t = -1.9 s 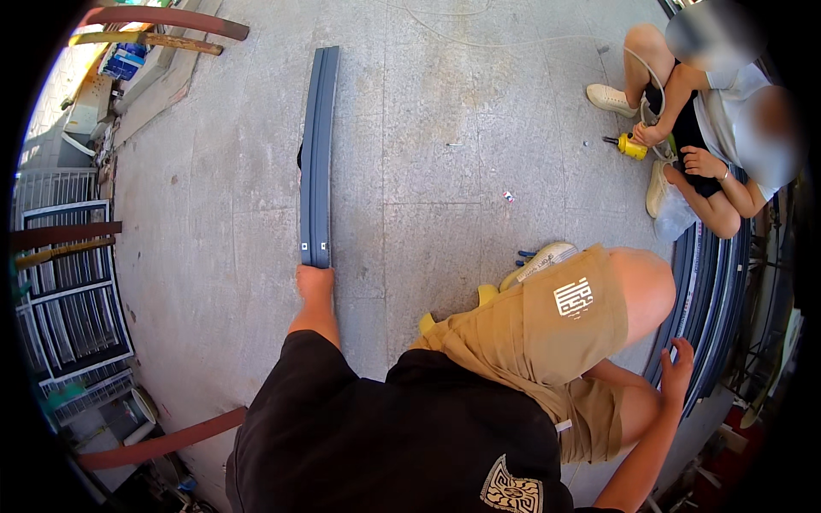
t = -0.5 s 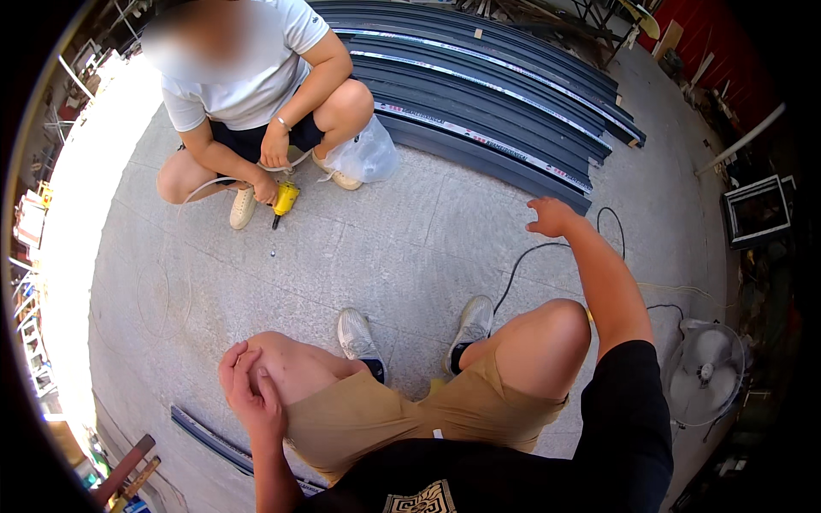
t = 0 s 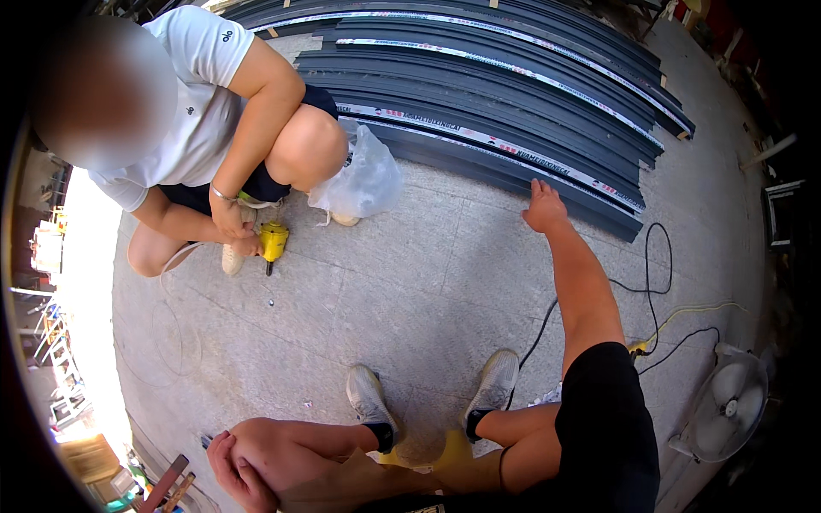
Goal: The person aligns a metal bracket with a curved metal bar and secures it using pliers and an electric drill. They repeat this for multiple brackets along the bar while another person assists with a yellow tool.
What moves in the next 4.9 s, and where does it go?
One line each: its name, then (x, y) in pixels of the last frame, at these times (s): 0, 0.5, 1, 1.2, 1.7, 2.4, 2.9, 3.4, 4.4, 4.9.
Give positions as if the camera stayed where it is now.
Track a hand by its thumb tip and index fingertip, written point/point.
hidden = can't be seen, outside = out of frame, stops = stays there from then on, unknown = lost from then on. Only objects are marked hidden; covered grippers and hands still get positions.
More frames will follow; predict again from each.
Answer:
gray metal bar with printed tape: (494, 168) (463, 164) (482, 190) (517, 227) (581, 295) (520, 404) (386, 368) (376, 338) (395, 312) (395, 312)
left hand: (243, 459)/(230, 438) (240, 455)/(226, 433) (245, 462)/(235, 443) (254, 470)/(241, 450) (256, 478)/(243, 463) (260, 476)/(248, 462) (250, 481)/(237, 466) (236, 478)/(228, 461) (235, 480)/(225, 462) (233, 480)/(221, 464)
right hand: (523, 211)/(536, 178) (524, 204)/(536, 178) (569, 244)/(580, 220) (612, 296)/(626, 270) (697, 391)/(714, 369) (731, 419)/(743, 403) (486, 353)/(478, 323) (448, 319)/(446, 300) (585, 246)/(592, 226) (582, 413)/(589, 410)

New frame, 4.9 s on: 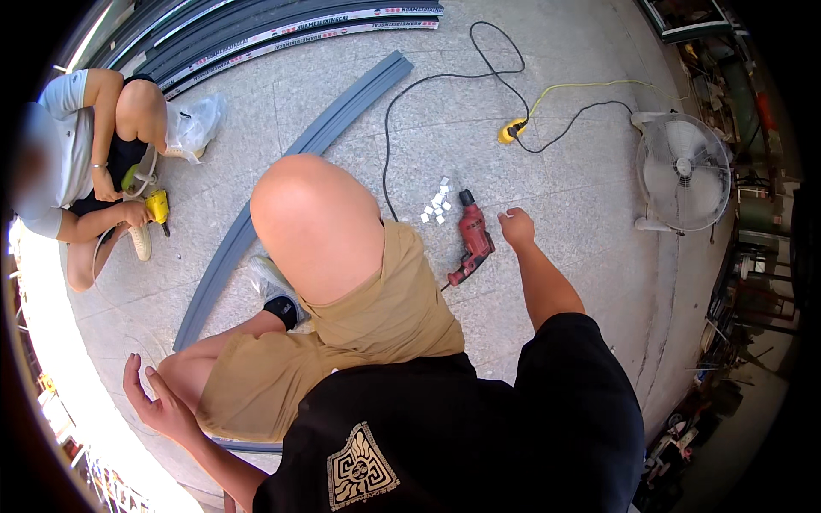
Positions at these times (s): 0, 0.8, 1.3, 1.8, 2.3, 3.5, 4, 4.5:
blue and yellow pliers: hidden (277, 287) (277, 287) (277, 287) hidden (305, 267) (278, 234) (248, 267)
small silver metal bracket: hidden hidden hidden (316, 32) (192, 165) (212, 210) (209, 180) (230, 162)
left hand: (145, 368)/(134, 355) (188, 342)/(188, 335) (196, 305)/(194, 298) (207, 230)/(207, 219) (281, 258)/(277, 254) (308, 269)/(304, 267) (283, 220)/(285, 217) (257, 282)/(255, 242)
right hand: (498, 210)/(508, 208) (430, 191)/(443, 176) (426, 180)/(434, 174) (327, 44)/(337, 6) (210, 180)/(206, 148) (226, 229)/(214, 200) (216, 199)/(207, 171) (228, 176)/(228, 153)

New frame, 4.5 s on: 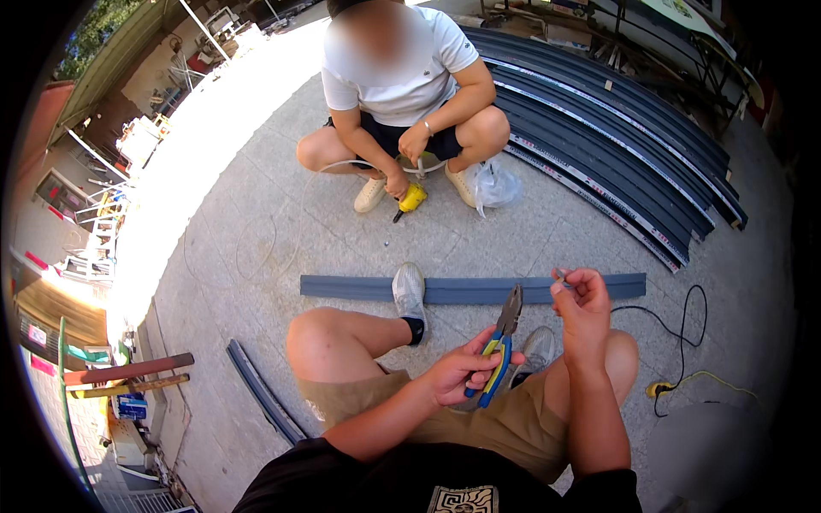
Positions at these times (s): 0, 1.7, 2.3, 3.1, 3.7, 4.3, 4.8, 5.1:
blue and yellow pliers: (500, 340) (497, 329) (472, 304) (469, 289) (466, 286) stops
small silver metal bracket: (563, 278) (525, 291) (511, 288) (521, 287) (518, 286) (521, 287) (516, 287) (515, 281)
left hand: (496, 354)/(511, 329) (501, 344)/(510, 337) (462, 324)/(474, 287) (437, 300)/(479, 260) (434, 294)/(476, 254) (438, 295)/(476, 256) (437, 298)/(472, 255) (427, 296)/(468, 252)
right hand: (555, 284)/(566, 271) (522, 301)/(533, 283) (504, 321)/(523, 269) (509, 288)/(501, 267) stops

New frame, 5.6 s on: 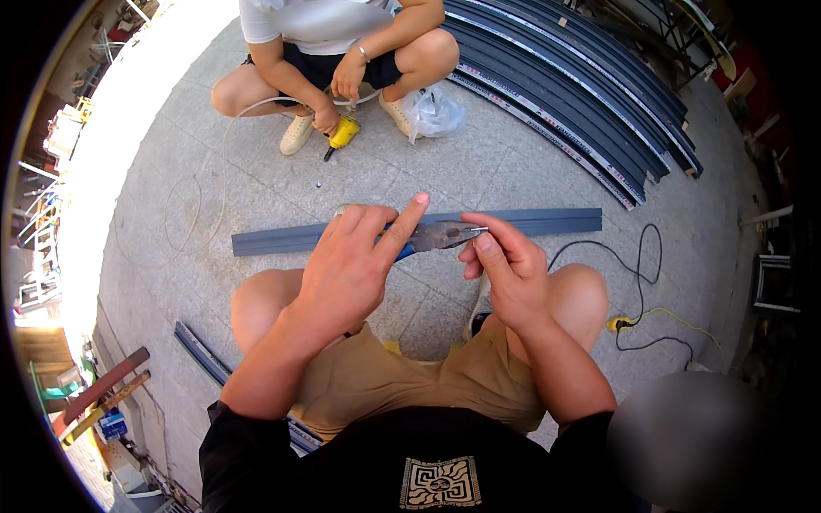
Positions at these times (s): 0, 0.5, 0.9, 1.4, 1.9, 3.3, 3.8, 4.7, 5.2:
blue and yellow pliers: (421, 239) (419, 239) (409, 251) (413, 253) (366, 228) (307, 205) (324, 211) (318, 226) (340, 194)
small silver metal bracket: (481, 230) (479, 230) (464, 248) (482, 240) (422, 215) (345, 188) (363, 198) (359, 213) (379, 186)
red electric drill: hidden hidden hidden hidden hidden (576, 363) (754, 373) (743, 230) (643, 92)
left hand: (373, 252)/(422, 195) (375, 250)/(420, 195) (373, 263)/(406, 226) (389, 276)/(388, 237) (341, 254)/(328, 235) (289, 228)/(289, 212) (302, 229)/(304, 215) (295, 248)/(292, 234) (315, 215)/(313, 199)
right hand: (478, 234)/(463, 216) (476, 234)/(461, 216) (440, 253)/(441, 228) (460, 246)/(455, 227) (539, 272)/(551, 232) (560, 380)/(551, 377) (718, 400)/(725, 363) (714, 323)/(726, 253) (633, 142)/(634, 115)

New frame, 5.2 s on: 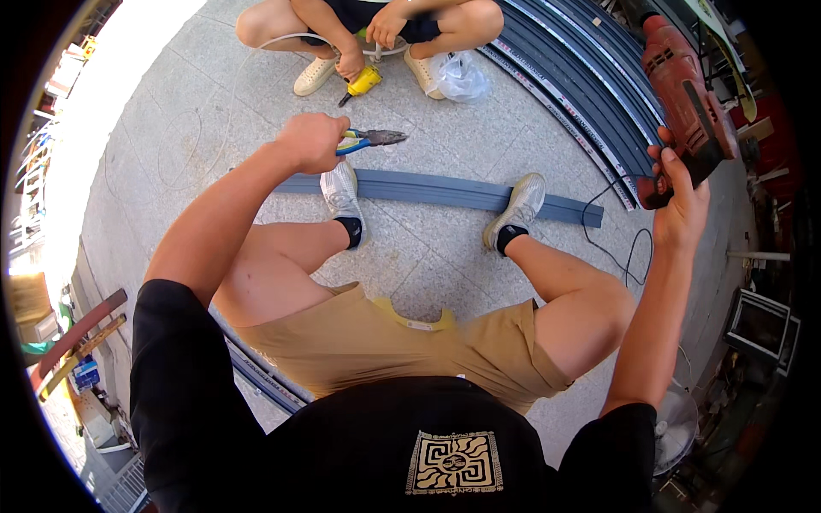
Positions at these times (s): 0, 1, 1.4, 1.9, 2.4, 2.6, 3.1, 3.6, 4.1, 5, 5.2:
blue and yellow pliers: (364, 139) (403, 179) (402, 175) (401, 174) (400, 183) (401, 183) (397, 183) (392, 174) (397, 180) stops
small silver metal bracket: (407, 137) (430, 183) (429, 176) (429, 178) (427, 188) (428, 188) (425, 185) (419, 174) (426, 181) stops
red electric drill: (686, 109) (519, 175) (512, 177) (508, 182) (508, 176) (507, 179) (496, 195) (479, 207) (476, 211) (450, 222) (446, 221)
left hand: (334, 156)/(334, 140) (382, 180)/(388, 172) (381, 171)/(386, 167) (382, 167)/(387, 163) (378, 180)/(383, 175) (379, 177)/(383, 174) (377, 178)/(381, 174) (385, 185)/(381, 166) (390, 189)/(383, 173) (382, 192)/(384, 176) (381, 192)/(384, 176)
right hand: (670, 149)/(673, 126) (514, 209)/(513, 199) (508, 214)/(509, 203) (506, 217)/(505, 209) (505, 212)/(504, 204) (505, 213)/(503, 207) (492, 227)/(492, 224) (478, 240)/(479, 241) (474, 244)/(477, 242) (462, 259)/(473, 231) (461, 261)/(470, 229)

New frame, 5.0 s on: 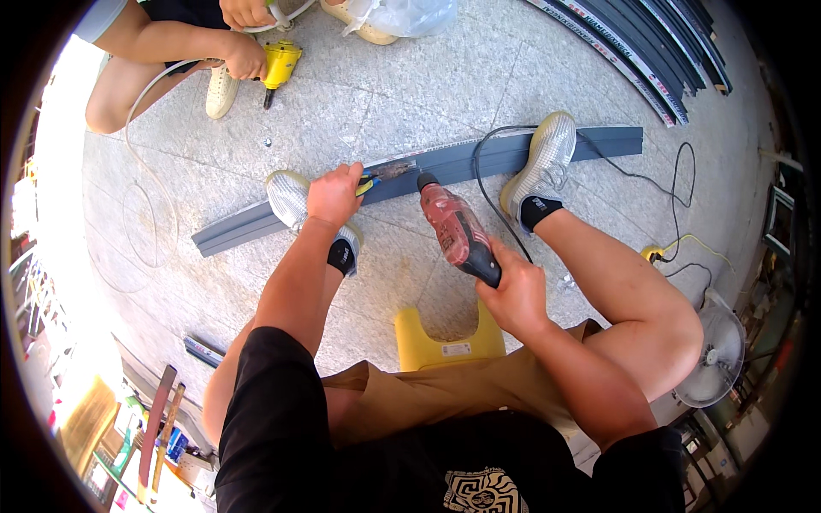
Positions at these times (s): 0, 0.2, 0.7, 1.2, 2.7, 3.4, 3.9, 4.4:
blue and yellow pliers: (376, 178) (374, 178) (373, 176) (371, 175) (368, 169) stops
small silver metal bracket: (412, 164) (410, 164) (409, 163) (409, 162) (405, 160) stops
red electric drill: (455, 231) (449, 232) (449, 229) (447, 228) (433, 225) stops
left hand: (359, 192)/(354, 175) (359, 192)/(353, 176) (357, 192)/(352, 175) (358, 192)/(351, 174) (354, 183)/(345, 166) stops
right hand: (482, 278)/(488, 235) (481, 282)/(484, 236) (481, 280)/(484, 232) (481, 276)/(482, 231) (459, 269)/(464, 232) (468, 263)/(468, 236) (467, 267)/(467, 236) (467, 270)/(467, 232)

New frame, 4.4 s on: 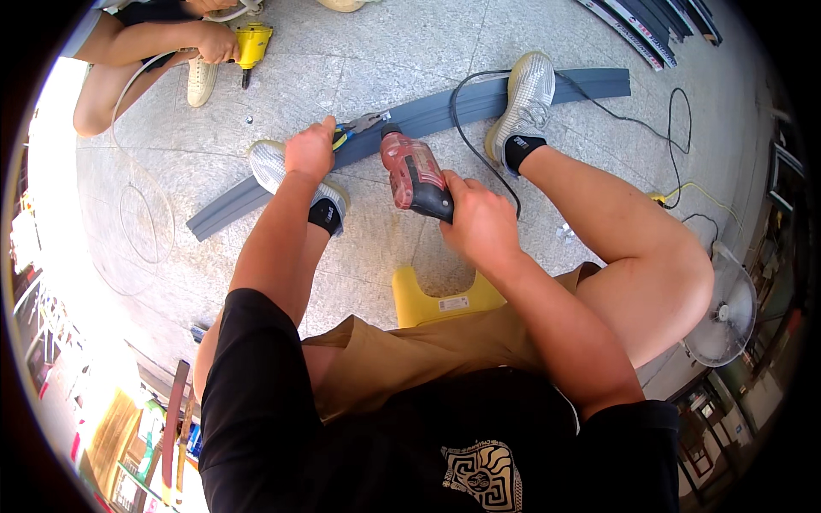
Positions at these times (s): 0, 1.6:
blue and yellow pliers: (349, 130) (369, 125)
red electric drill: (414, 174) (426, 150)
left hand: (335, 147)/(328, 132) (349, 132)/(350, 124)
right hand: (454, 220)/(450, 180) (462, 181)/(449, 131)

